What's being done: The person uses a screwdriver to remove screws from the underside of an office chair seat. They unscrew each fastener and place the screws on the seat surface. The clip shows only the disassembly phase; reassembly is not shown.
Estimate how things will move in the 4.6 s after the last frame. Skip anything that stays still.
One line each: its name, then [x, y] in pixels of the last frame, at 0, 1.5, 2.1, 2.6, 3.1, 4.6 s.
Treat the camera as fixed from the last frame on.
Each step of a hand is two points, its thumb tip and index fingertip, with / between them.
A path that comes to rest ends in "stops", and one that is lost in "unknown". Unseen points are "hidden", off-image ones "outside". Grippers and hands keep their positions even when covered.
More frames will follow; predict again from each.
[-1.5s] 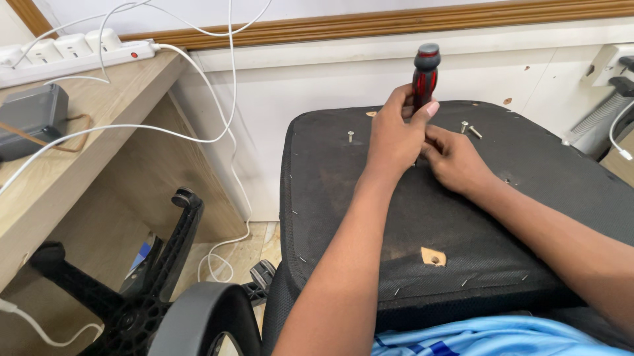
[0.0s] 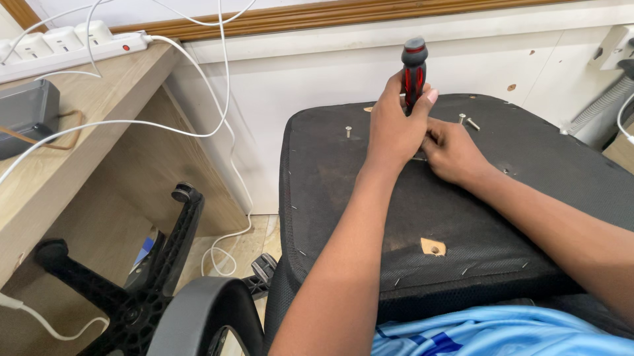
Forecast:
left hand: [434, 93]/[417, 75] [439, 88]/[418, 76] [429, 96]/[411, 84] [433, 87]/[411, 68] [429, 93]/[416, 88] [431, 99]/[412, 94]

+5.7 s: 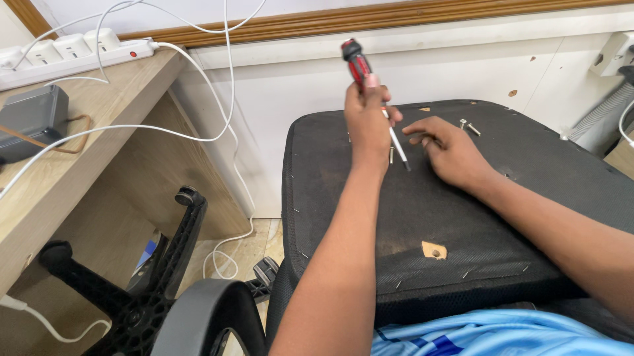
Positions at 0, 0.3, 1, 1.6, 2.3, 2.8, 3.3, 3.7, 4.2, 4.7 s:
red and black screwdriver: [373, 97] [361, 113] [353, 112] [354, 120] [379, 113] [377, 110] [439, 85] [407, 103] [416, 109] [428, 104]
silver screw: [391, 155] [396, 162] [410, 157] [412, 149] [420, 157] [496, 143] [478, 158] [475, 159] [473, 161] [479, 167]
left hand: [372, 77]/[381, 80] [357, 92]/[369, 100] [344, 97]/[350, 96] [339, 105]/[349, 104] [385, 99]/[372, 98] [391, 97]/[370, 98] [453, 63]/[430, 79] [413, 86]/[394, 93] [432, 95]/[401, 94] [447, 91]/[403, 85]
right hand: [421, 138]/[404, 130] [403, 162]/[395, 158] [407, 155]/[405, 145] [410, 155]/[409, 145] [417, 145]/[417, 142] [498, 128]/[494, 121] [483, 145]/[483, 140] [471, 163]/[474, 152] [470, 162]/[468, 151] [474, 157]/[473, 150]

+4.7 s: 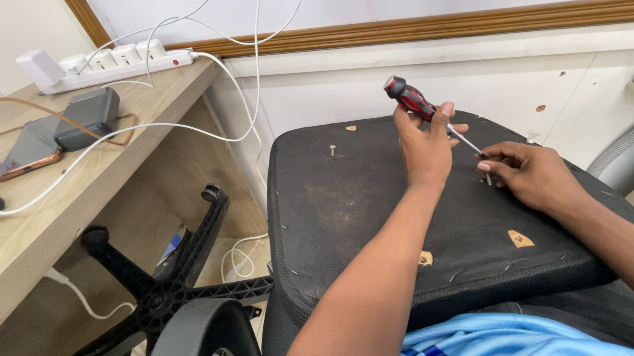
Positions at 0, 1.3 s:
silver screw: [487, 177] [474, 171]

